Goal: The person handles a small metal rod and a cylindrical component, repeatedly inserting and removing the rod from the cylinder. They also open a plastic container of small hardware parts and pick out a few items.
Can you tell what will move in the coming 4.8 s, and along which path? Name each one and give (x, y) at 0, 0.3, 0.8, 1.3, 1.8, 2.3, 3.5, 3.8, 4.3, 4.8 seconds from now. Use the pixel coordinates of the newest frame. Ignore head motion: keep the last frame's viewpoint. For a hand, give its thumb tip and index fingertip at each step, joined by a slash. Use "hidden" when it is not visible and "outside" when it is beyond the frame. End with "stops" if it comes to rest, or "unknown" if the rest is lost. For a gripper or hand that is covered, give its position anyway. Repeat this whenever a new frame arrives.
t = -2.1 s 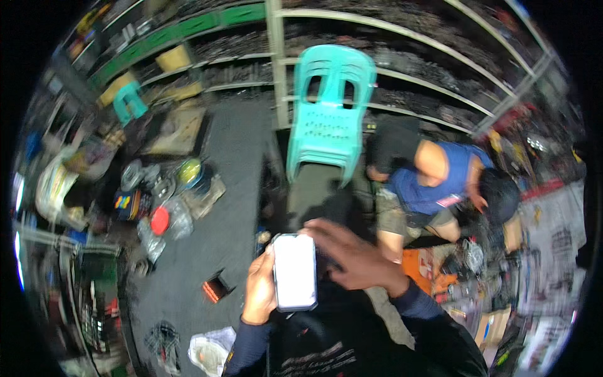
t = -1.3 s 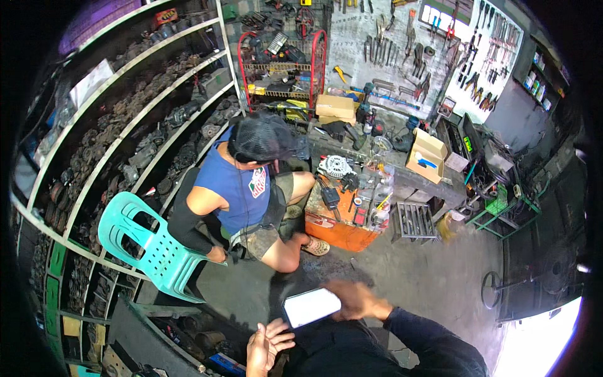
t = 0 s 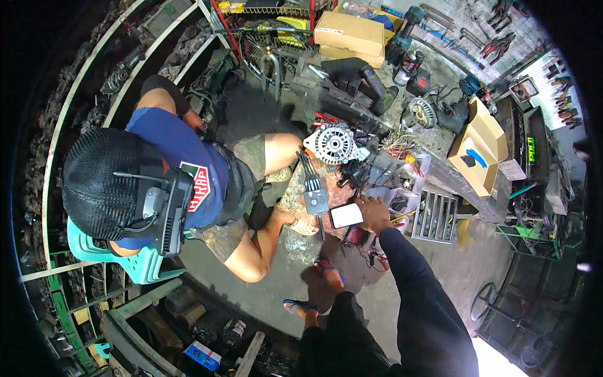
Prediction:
left hand: (279, 346)/(281, 345) (280, 350)/(282, 348) (290, 363)/(291, 358) outside unknown
right hand: (364, 224)/(358, 200) (362, 215)/(356, 197) (350, 266)/(345, 257) (295, 342)/(281, 334) outside outside outside outside outside outside

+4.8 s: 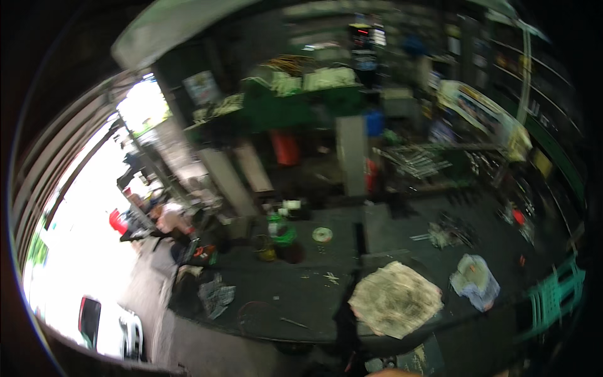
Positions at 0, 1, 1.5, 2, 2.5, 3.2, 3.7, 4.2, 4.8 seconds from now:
long dark metal bolt: hidden (473, 303) (258, 374) (234, 372) outside outside outside hidden hidden
left hand: outside (282, 357)/(284, 352) (266, 365)/(277, 363) (245, 374)/(245, 366) outside outside outside unknown
right hand: outside (467, 299)/(467, 300) (267, 373)/(270, 368) (256, 375)/(258, 364) outside outside unknown

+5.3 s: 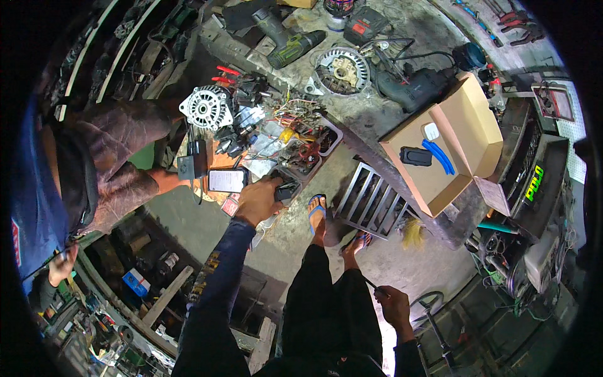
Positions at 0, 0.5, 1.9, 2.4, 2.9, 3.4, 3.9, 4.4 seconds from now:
left hand: (278, 207)/(279, 183) (267, 238)/(266, 211) (282, 191)/(281, 187) (279, 185)/(284, 175) (278, 194)/(278, 192) (273, 193)/(281, 179) (262, 188)/(264, 180) (267, 196)/(263, 188)

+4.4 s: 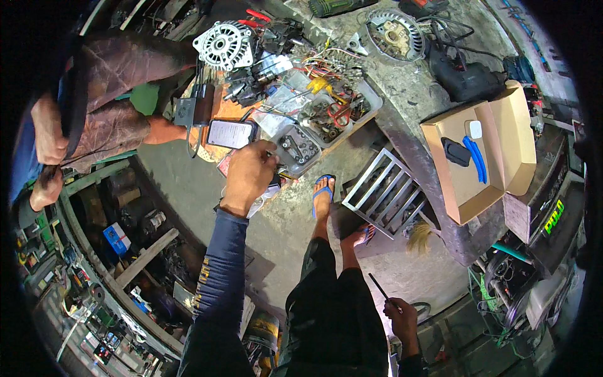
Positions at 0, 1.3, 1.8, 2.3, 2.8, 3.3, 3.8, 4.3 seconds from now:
long dark metal bolt: (382, 290) (376, 297) (380, 294) (416, 327) outside outside outside outside
left hand: (276, 159)/(273, 148) (308, 143)/(299, 143) (301, 145)/(295, 145) outside outside outside outside outside
right hand: (388, 306)/(387, 302) (380, 307)/(379, 304) (382, 305)/(382, 300) (417, 343)/(416, 330) outside outside outside outside

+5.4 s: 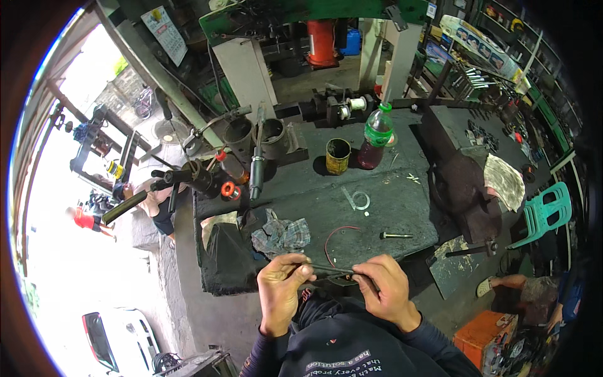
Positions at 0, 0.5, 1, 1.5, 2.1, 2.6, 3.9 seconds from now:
long dark metal bolt: (337, 270) (348, 262) (347, 265) (349, 274) (355, 276) (352, 284) hidden
small metal nut: (307, 266) (301, 266) (312, 269) (313, 275) (316, 273) (317, 274) hidden
left hand: (308, 267)/(304, 258) (288, 258)/(303, 258) (303, 265)/(318, 261) (306, 270)/(319, 269) (309, 270)/(321, 266) (313, 276)/(324, 266) (309, 282)/(314, 277)
right hand: (353, 278)/(355, 268) (370, 265)/(371, 254) (368, 268)/(368, 256) (365, 278)/(370, 270) (368, 284)/(378, 276) (373, 296)/(386, 288) (340, 289)/(346, 287)

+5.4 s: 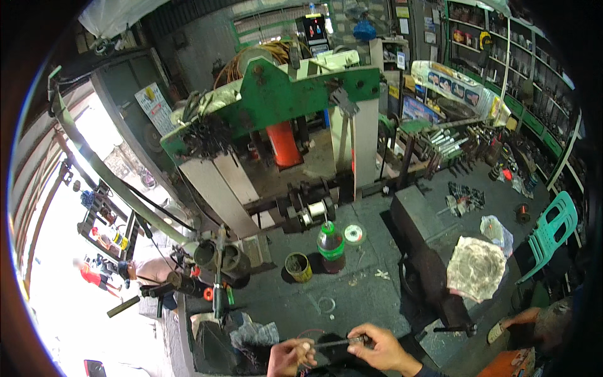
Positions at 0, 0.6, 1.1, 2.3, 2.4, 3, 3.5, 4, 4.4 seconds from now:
long dark metal bolt: (337, 343) (354, 338) (352, 347) (330, 367) (325, 369) (322, 368) (318, 368) (324, 371) (315, 370)
small metal nut: hidden (319, 343) (317, 349) (297, 366) (294, 364) (289, 365) (288, 368) (291, 372) (285, 367)
left hand: (306, 346)/(312, 343) (309, 340)/(326, 336) (308, 347)/(323, 343) (289, 363)/(303, 358) (286, 363)/(300, 358) (280, 362)/(295, 359) (279, 365)/(293, 361) (281, 368)/(294, 365) (277, 365)/(289, 361)
right hand: (348, 348)/(349, 340) (354, 347)/(356, 333) (349, 356)/(356, 340) (317, 376)/(321, 365) outside/(316, 368) (309, 375)/(312, 365) outside/(313, 365) (316, 376)/(320, 369) (327, 376)/(330, 368)

